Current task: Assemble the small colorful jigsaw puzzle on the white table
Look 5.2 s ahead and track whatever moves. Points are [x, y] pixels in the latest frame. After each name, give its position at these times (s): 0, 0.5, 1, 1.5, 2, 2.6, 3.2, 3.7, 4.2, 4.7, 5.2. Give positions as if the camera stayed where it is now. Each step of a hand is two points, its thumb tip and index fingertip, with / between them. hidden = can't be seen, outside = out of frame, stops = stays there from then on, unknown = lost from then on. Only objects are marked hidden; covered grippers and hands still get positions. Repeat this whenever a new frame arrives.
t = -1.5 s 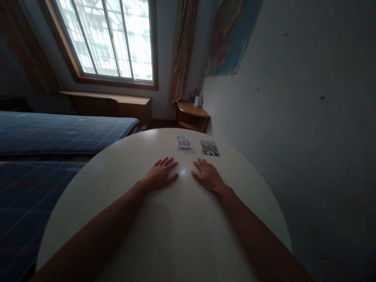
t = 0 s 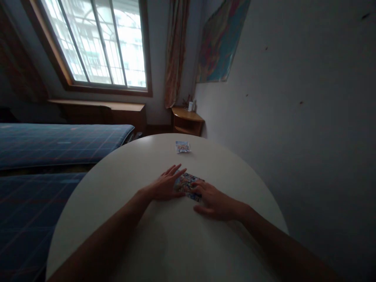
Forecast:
small colorful jigsaw puzzle: [189, 186] [186, 193] [185, 194] [179, 201] stops
left hand: [184, 194]/[185, 170] [183, 210]/[187, 179] [185, 211]/[189, 176] [174, 189]/[183, 173] [179, 183]/[181, 170] [180, 182]/[181, 171] [178, 186]/[180, 184] [178, 184]/[178, 190] [179, 184]/[178, 189] [178, 182]/[178, 188] [176, 184]/[177, 188]
right hand: [196, 208]/[190, 190] [189, 211]/[183, 178] [185, 213]/[181, 178] [180, 191]/[178, 178] [182, 183]/[180, 176] [180, 186]/[179, 177] [182, 183]/[181, 179] [182, 184]/[180, 181] stops

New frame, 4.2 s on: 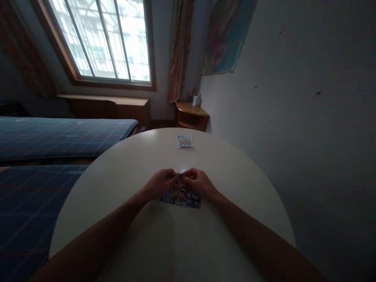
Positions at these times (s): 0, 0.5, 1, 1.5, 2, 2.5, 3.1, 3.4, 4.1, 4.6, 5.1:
small colorful jigsaw puzzle: [181, 193] [180, 193] [180, 193] [181, 194] [180, 193] [179, 195] [180, 197] [180, 197] [183, 198] [183, 185] [182, 184]
left hand: [178, 177]/[177, 182] [177, 176]/[177, 181] [175, 177]/[177, 181] [178, 176]/[178, 180] [173, 187]/[172, 174] [170, 194]/[172, 184] [174, 190]/[175, 188] [176, 185]/[176, 182] [178, 185]/[180, 183] [180, 173]/[182, 175] [183, 183]/[184, 171]
right hand: [182, 178]/[181, 176] [181, 177]/[181, 176] [181, 179]/[181, 176] [182, 175]/[184, 173] [186, 189]/[193, 177] [185, 199]/[194, 184] [185, 199]/[194, 184] [185, 199]/[192, 186] [188, 191]/[189, 189] [187, 172]/[189, 172] [186, 177]/[187, 164]

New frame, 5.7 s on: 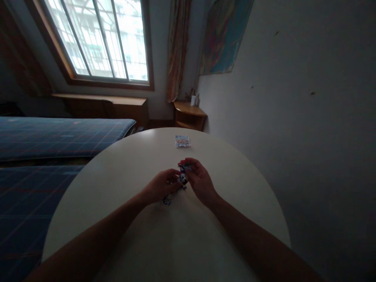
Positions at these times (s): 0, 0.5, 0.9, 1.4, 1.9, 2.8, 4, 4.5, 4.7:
small colorful jigsaw puzzle: [179, 182] [176, 186] [175, 190] [171, 190] [176, 181] [176, 184] [173, 185] [173, 185] [175, 183]
left hand: [182, 184]/[182, 176] [179, 177]/[179, 176] [178, 176]/[178, 171] [165, 200]/[169, 183] [171, 181]/[174, 181] [170, 176]/[171, 174] [160, 190]/[161, 185] [161, 189]/[162, 187] [162, 185]/[164, 187]
right hand: [184, 170]/[186, 161] [176, 176]/[177, 168] [182, 167]/[181, 169] [176, 185]/[173, 174] [173, 182]/[175, 178] [178, 173]/[177, 172] [167, 191]/[167, 177] [167, 192]/[167, 186] [169, 188]/[168, 186]

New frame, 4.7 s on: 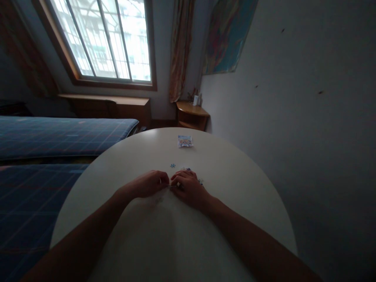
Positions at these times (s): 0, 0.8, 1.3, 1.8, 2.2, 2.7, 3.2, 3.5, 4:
small colorful jigsaw puzzle: [178, 183] [184, 181] [185, 180] [184, 179] [186, 182] [185, 181] [187, 181] [186, 185] [185, 186]
left hand: [165, 185]/[167, 187] [180, 173]/[182, 168] [179, 181]/[183, 177] [179, 176]/[179, 177] [174, 171]/[176, 171] [183, 186]/[184, 183] [184, 186]/[186, 179] [181, 183]/[185, 181] [183, 192]/[184, 187]
right hand: [172, 188]/[171, 186] [177, 191]/[177, 173] [180, 185]/[184, 178] [183, 179]/[184, 176] [194, 168]/[190, 166] [189, 189]/[186, 183] [191, 186]/[192, 175] [189, 175]/[191, 175] [189, 193]/[186, 183]

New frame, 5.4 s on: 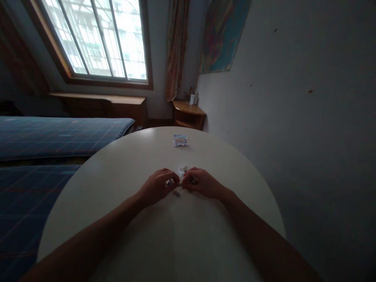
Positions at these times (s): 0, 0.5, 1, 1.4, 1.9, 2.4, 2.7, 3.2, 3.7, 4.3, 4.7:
left hand: [177, 183]/[178, 184] [174, 183]/[176, 176] [174, 180]/[173, 182] [176, 172]/[175, 175] [163, 191]/[161, 179] [173, 185]/[175, 183] [181, 192]/[182, 186] [177, 186]/[179, 185] [169, 179]/[170, 174] [175, 177]/[176, 175] [173, 174]/[174, 176]
right hand: [182, 188]/[183, 185] [185, 193]/[184, 169] [183, 177]/[183, 176] [181, 167]/[180, 170] [199, 195]/[196, 177] [192, 186]/[189, 185] [189, 188]/[188, 183] [188, 183]/[188, 184] [189, 180]/[186, 178] [184, 174]/[182, 170] [194, 187]/[193, 180]

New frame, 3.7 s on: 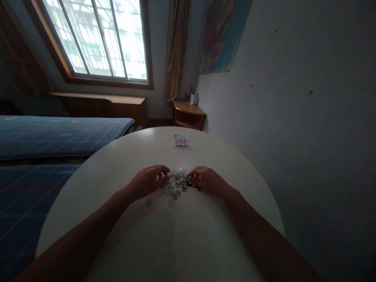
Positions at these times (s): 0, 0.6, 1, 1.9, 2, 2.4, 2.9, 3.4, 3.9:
small colorful jigsaw puzzle: [178, 183] [181, 180] [181, 179] [179, 180] [179, 180] [175, 183] [182, 182] [159, 179] [162, 176]
left hand: [168, 179]/[170, 174] [174, 176]/[175, 174] [173, 173]/[174, 175] [176, 184]/[174, 171] [176, 185]/[173, 169] [172, 176]/[173, 162] [178, 181]/[174, 165] [144, 152]/[156, 150] [148, 153]/[158, 154]
right hand: [189, 180]/[186, 177] [184, 174]/[182, 169] [194, 187]/[193, 180] [185, 192]/[184, 169] [182, 198]/[183, 168] [172, 192]/[171, 177] [181, 203]/[184, 169] [150, 190]/[154, 174] [158, 188]/[167, 164]

